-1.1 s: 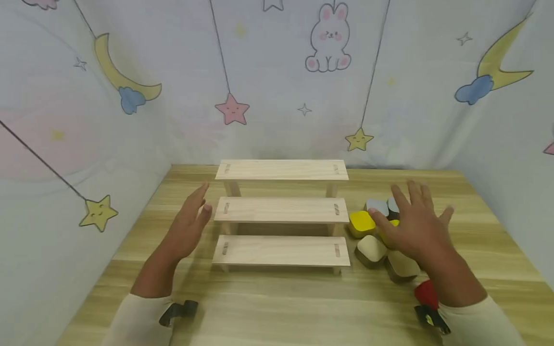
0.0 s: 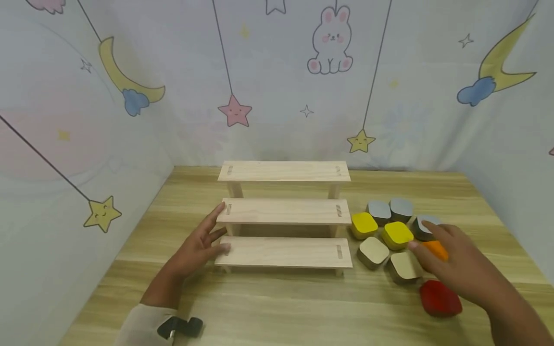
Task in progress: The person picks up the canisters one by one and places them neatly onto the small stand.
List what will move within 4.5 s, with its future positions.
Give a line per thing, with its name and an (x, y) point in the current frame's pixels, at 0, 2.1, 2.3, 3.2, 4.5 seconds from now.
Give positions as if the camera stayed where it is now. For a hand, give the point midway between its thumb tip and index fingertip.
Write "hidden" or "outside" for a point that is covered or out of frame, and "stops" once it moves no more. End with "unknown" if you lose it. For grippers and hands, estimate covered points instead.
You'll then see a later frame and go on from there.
red canister: (441, 299) hidden (440, 298) (453, 286) (387, 221)

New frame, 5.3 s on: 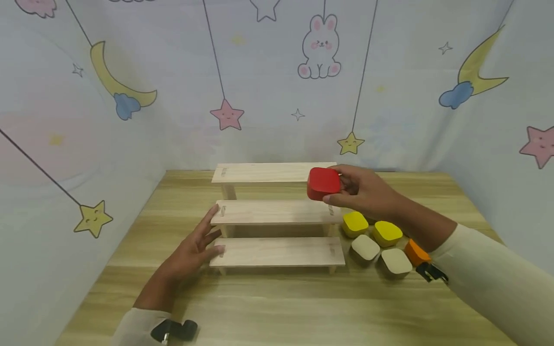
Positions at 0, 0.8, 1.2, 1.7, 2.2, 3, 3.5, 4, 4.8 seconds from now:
red canister: (324, 184) (280, 150) (259, 153) (241, 160) (236, 163) stops
right hand: (318, 189) (275, 155) (255, 158) (238, 167) (233, 168) (232, 170) (237, 165) (257, 165) (313, 206)

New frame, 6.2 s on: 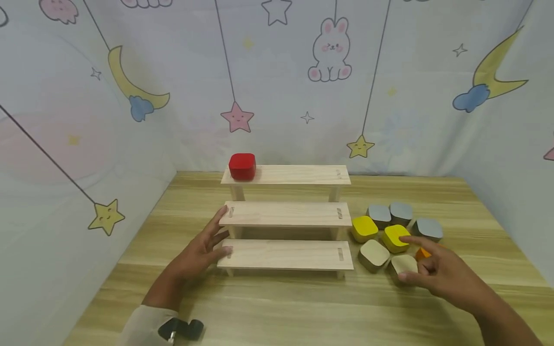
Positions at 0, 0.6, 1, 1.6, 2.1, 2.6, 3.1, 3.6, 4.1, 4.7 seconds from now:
beige canister: (403, 269) (403, 269) (403, 269) (406, 270) (406, 270) (408, 271) (413, 262) (408, 244) (378, 223) (336, 181)
right hand: (391, 252) (398, 262) (398, 263) (398, 265) (397, 267) (400, 265) (406, 257) (401, 243) (371, 218) (329, 183)

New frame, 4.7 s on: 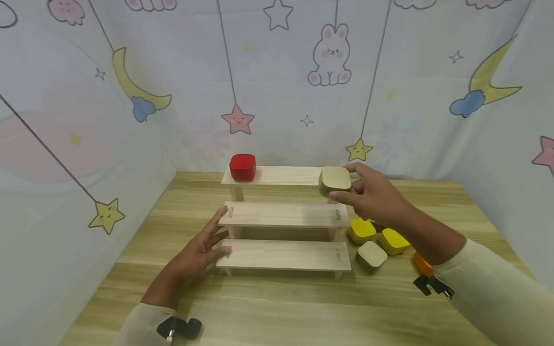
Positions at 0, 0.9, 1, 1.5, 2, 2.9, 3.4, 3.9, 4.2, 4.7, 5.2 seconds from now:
beige canister: (335, 182) (300, 154) (296, 155) (283, 164) (285, 167) stops
right hand: (328, 184) (295, 159) (290, 160) (278, 167) (280, 170) (281, 171) (280, 172) (282, 169) (291, 167) (312, 177) (334, 196)

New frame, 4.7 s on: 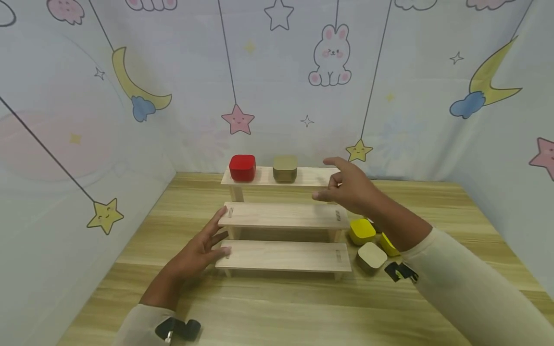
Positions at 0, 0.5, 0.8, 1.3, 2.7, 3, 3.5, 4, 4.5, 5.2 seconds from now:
right hand: (312, 178) (335, 196) (343, 209) (356, 228) (369, 251) stops

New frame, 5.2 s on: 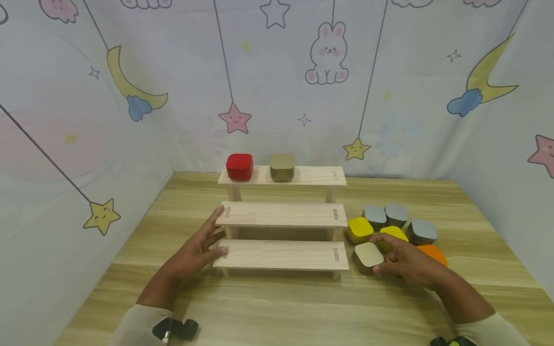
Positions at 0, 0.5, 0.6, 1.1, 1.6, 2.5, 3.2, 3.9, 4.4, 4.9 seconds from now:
beige canister: (368, 258) (368, 260) (368, 260) (370, 255) (374, 241) (359, 189) (332, 167) (326, 168) stops
right hand: (365, 252) (365, 253) (365, 253) (368, 248) (370, 239) (355, 187) (330, 166) (323, 166) stops

